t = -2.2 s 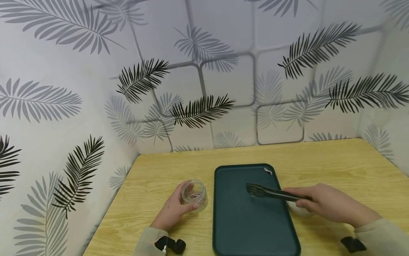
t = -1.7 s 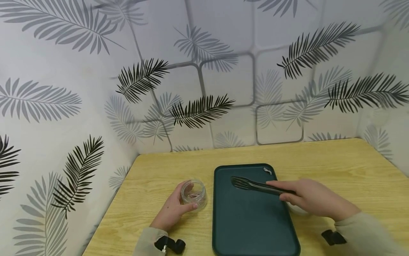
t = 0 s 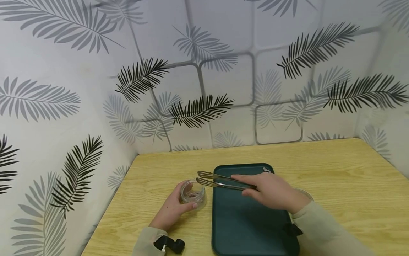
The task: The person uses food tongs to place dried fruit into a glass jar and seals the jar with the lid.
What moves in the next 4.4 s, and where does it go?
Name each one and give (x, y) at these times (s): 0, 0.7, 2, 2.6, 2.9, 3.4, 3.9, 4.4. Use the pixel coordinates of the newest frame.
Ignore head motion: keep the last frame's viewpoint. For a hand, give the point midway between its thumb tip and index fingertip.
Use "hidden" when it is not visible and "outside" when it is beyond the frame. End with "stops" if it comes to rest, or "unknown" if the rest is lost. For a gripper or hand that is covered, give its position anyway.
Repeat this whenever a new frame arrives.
metal food tongs: (239, 184) (261, 183) (295, 181) (287, 181) (275, 183) (258, 184) (247, 186) (224, 187)
small dried fruit slice: (267, 169) (267, 169) (267, 169) (257, 176) (244, 178) (226, 179) (213, 182) hidden
right hand: (234, 181) (255, 179) (283, 176) (276, 178) (265, 179) (250, 180) (238, 180) (219, 182)

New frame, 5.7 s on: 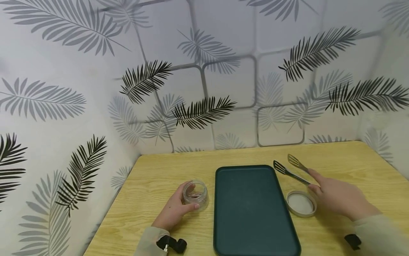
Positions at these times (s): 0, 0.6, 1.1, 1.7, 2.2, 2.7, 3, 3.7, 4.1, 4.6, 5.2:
metal food tongs: (313, 182) (334, 191) stops
round white jar lid: (301, 203) (301, 203) (301, 203) (301, 203) (300, 199) (299, 194) (295, 194) (291, 197) (291, 196) (257, 189) (213, 192)
right hand: (300, 174) (321, 184) (300, 184) (293, 196) (291, 193) (290, 189) (287, 189) (282, 189) (280, 187) (249, 181) (210, 185)

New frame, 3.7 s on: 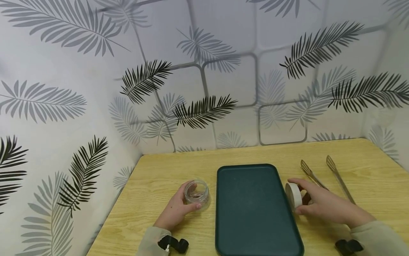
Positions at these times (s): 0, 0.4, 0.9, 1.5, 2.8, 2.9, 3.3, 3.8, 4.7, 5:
round white jar lid: (293, 197) (293, 196) (258, 189) (214, 192) (202, 193) (202, 193) (202, 196) (203, 194) (204, 195) (203, 191)
right hand: (284, 189) (283, 186) (250, 181) (211, 185) (199, 186) (199, 186) (199, 192) (199, 189) (202, 188) (208, 186)

